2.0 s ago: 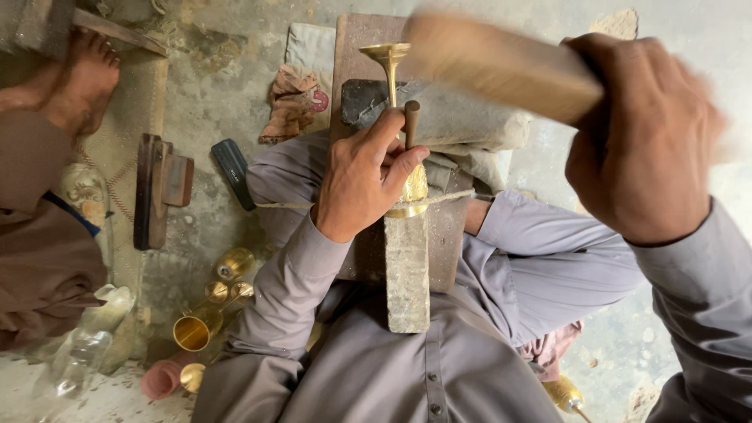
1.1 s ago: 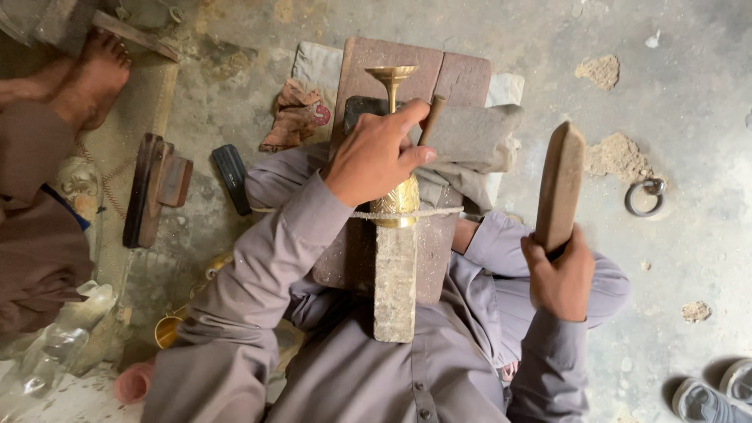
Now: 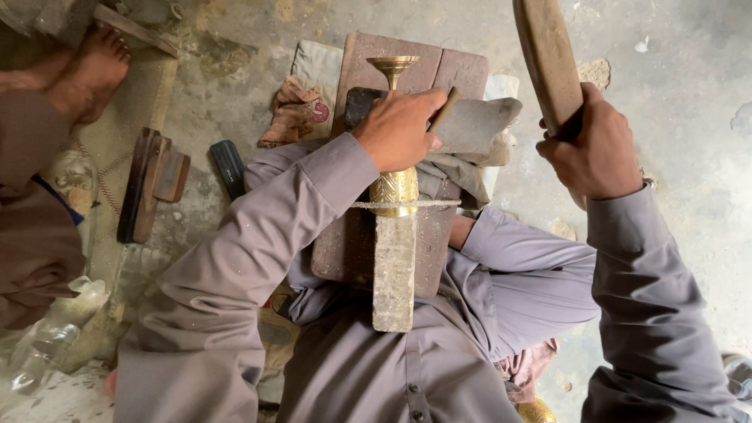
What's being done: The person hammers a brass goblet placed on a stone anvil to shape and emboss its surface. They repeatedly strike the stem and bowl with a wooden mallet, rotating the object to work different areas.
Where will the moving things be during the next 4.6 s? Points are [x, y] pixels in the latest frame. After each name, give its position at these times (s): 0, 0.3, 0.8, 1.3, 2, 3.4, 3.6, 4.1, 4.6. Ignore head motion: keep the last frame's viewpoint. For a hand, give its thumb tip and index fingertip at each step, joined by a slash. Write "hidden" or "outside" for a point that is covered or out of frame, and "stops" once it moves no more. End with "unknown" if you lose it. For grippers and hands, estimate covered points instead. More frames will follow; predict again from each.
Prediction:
wooden mallet stick: [562, 88] [544, 118] [552, 116] [574, 80] [574, 75] [541, 83] [531, 52] [488, 52] [495, 45]
small metal chisel: [442, 113] [439, 114] [437, 113] [436, 113] [435, 112] [400, 121] [408, 124] stops
left hand: [440, 144]/[434, 116] [439, 145]/[430, 117] [439, 144]/[429, 115] [443, 144]/[427, 116] [439, 144]/[426, 113] [418, 139]/[403, 119] [422, 145]/[408, 122] [426, 143]/[409, 118] [427, 143]/[412, 116]
right hand: [554, 147]/[561, 104] [563, 147]/[557, 110] [572, 139]/[564, 104] [560, 122]/[558, 93] [599, 100]/[585, 80] [570, 82]/[574, 55] [563, 86]/[575, 42] [528, 54]/[519, 39] [524, 66]/[519, 37]

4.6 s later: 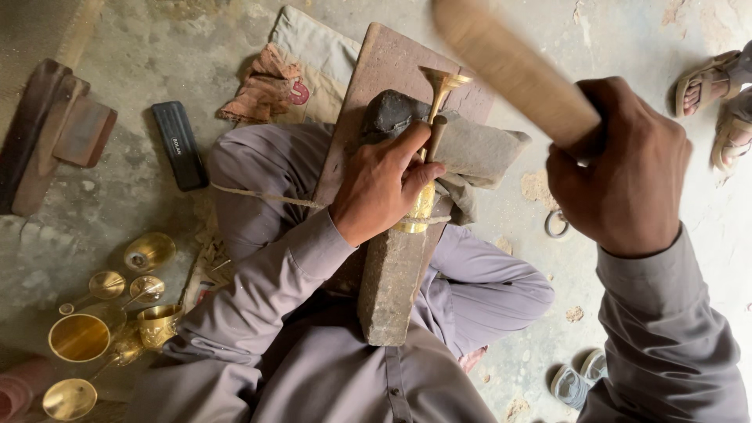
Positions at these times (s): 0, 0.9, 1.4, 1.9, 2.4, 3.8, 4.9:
wooden mallet stick: [552, 100] [578, 92] [551, 116] [546, 104] [545, 118] [500, 285] [475, 294]
small metal chisel: [434, 141] [436, 141] [436, 143] [435, 140] [438, 146] hidden [412, 253]
left hand: [446, 167]/[435, 135] [448, 166]/[434, 138] [449, 171]/[436, 139] [448, 167]/[435, 135] [448, 174]/[435, 143] outside [420, 272]/[421, 251]
right hand: [574, 128]/[579, 102] [564, 124]/[587, 101] [589, 119]/[579, 105] [588, 117]/[594, 94] [590, 108]/[578, 91] [476, 300]/[481, 300] [462, 298]/[467, 290]

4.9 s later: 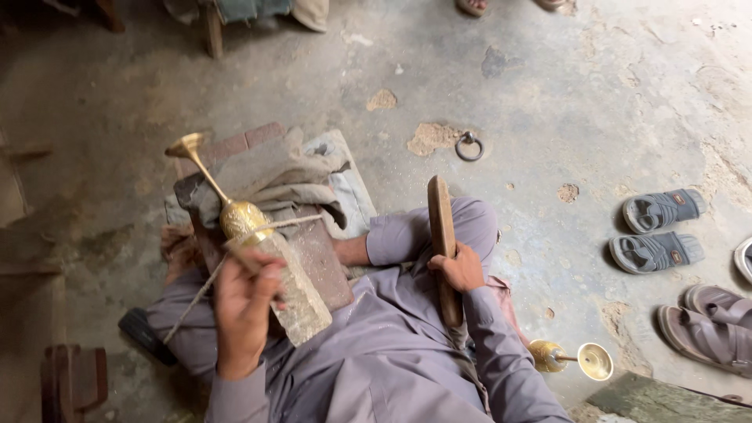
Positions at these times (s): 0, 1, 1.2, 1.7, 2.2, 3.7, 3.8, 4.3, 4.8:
wooden mallet stick: [444, 249] [451, 251] [454, 255] [455, 254] [419, 231] [217, 166] [202, 165] [219, 166] [346, 179]
small metal chisel: [253, 268] [237, 311] [205, 332] [188, 328] [212, 260] [222, 231] [226, 227] [230, 225] [211, 256]
left hand: [270, 273]/[264, 262] [257, 304]/[243, 304] [217, 321]/[204, 322] [209, 321]/[190, 317] [227, 261]/[206, 246] [233, 233]/[233, 225] [238, 234]/[238, 222] [240, 231]/[243, 221] [222, 255]/[220, 248]
right hand: [432, 261]/[441, 252] [438, 260]/[449, 254] [439, 264]/[449, 259] [442, 265]/[454, 263] [406, 246]/[420, 243] [270, 162]/[240, 144] [252, 165]/[225, 144] [256, 150]/[250, 149] [360, 212]/[359, 189]

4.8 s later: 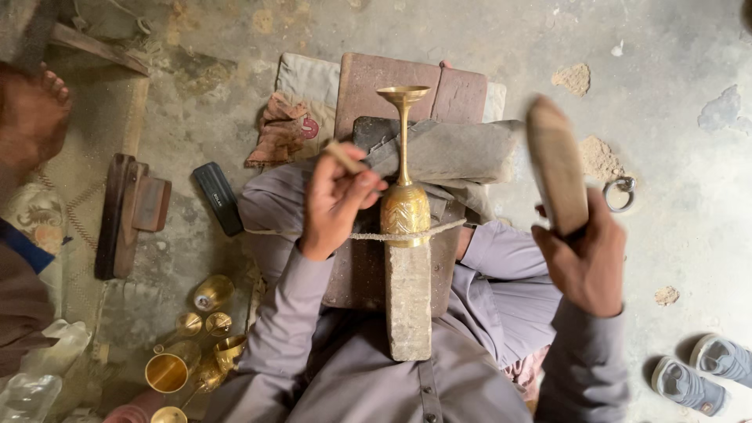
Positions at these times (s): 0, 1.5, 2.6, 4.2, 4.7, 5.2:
wooden mallet stick: [564, 188] [469, 310] stops
small metal chisel: [351, 165] [351, 227] [319, 217] [351, 197] [331, 196] [325, 191]
left hand: [366, 173]/[364, 159] [368, 244]/[356, 224] [343, 220]/[328, 204] [378, 215]/[369, 186] [350, 198]/[350, 187] [351, 190]/[352, 184]
right hand: [543, 230]/[560, 201] [411, 199]/[403, 177] [525, 243]/[519, 267] outside unknown

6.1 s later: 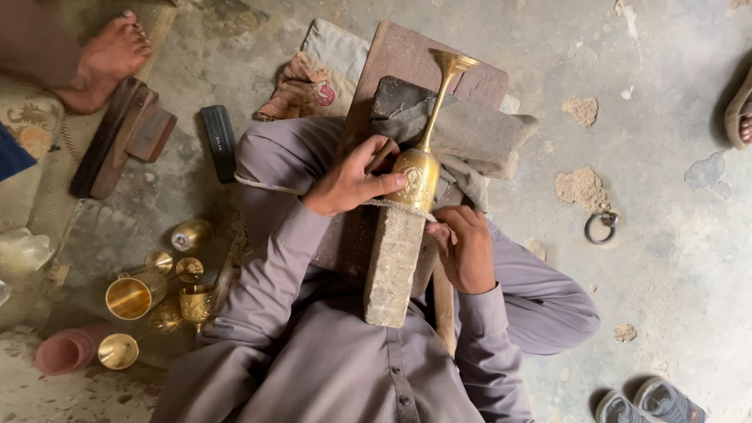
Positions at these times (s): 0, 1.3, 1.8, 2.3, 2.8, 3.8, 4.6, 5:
small metal chisel: [381, 156] [373, 179] [371, 197] [431, 279] [481, 198] [479, 200] [473, 220] [479, 217]
left hand: [404, 181]/[396, 155] [393, 198]/[382, 169] [390, 207]/[376, 186] [409, 276]/[410, 251] [366, 220]/[358, 193] [367, 223]/[360, 198] stops
right hand: [429, 220]/[438, 212] [423, 207]/[443, 177] [424, 211]/[442, 175] [432, 273]/[415, 243] [462, 196]/[464, 185] [461, 193]/[463, 192] [453, 212]/[455, 210] [450, 208]/[456, 205]

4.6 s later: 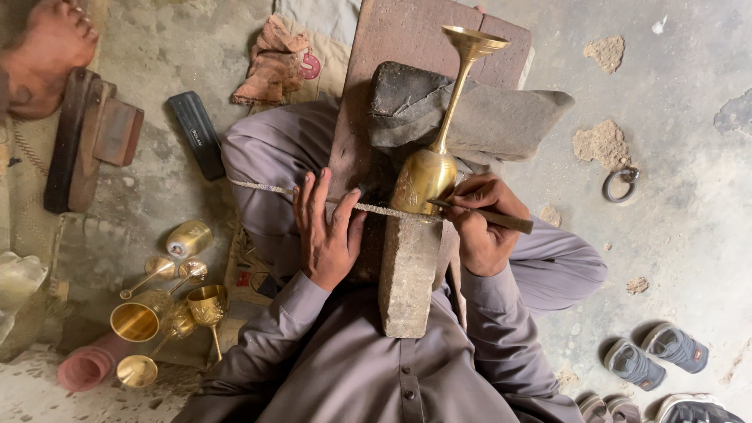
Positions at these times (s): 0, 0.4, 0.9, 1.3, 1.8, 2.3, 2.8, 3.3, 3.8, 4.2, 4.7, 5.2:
wooden mallet stick: [457, 282] [457, 282] [457, 282] [457, 282] [457, 282] hidden hidden hidden hidden [466, 287] [538, 276] [630, 35]
small metal chisel: [483, 215] [490, 214] [501, 166] [503, 168] [505, 190] [492, 220] [474, 222] [459, 230] [457, 281] [385, 191] [409, 130] [411, 124]
right hand: [460, 207]/[463, 205] [456, 203]/[463, 199] [467, 173]/[463, 168] [466, 174]/[468, 172] [467, 188]/[473, 189] [468, 200]/[478, 202] [456, 195]/[469, 203] [436, 209]/[450, 208] [449, 279]/[465, 268] [461, 260]/[484, 244] [522, 282]/[551, 267] [661, 86]/[673, 23]

